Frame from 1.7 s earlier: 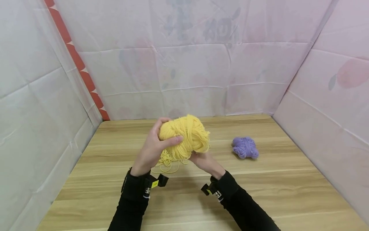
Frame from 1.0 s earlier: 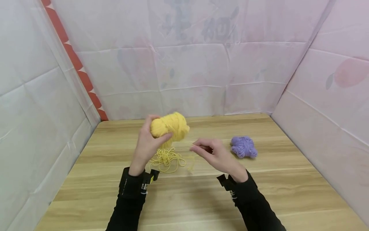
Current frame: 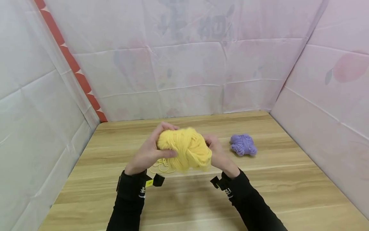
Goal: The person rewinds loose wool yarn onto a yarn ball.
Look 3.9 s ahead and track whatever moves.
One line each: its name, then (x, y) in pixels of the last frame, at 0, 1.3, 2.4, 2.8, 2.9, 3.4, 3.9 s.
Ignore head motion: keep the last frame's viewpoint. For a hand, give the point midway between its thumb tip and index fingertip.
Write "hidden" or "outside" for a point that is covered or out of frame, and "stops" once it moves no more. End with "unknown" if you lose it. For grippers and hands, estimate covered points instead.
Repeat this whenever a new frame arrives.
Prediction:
yellow yarn ball: (184, 149) (176, 132) (188, 156) (188, 156) (186, 151) (163, 123) (148, 121)
left hand: (182, 145) (171, 127) (193, 157) (188, 154) (185, 148) (158, 121) (144, 119)
right hand: (198, 150) (183, 144) (209, 143) (198, 147) (198, 149) (193, 151) (201, 152)

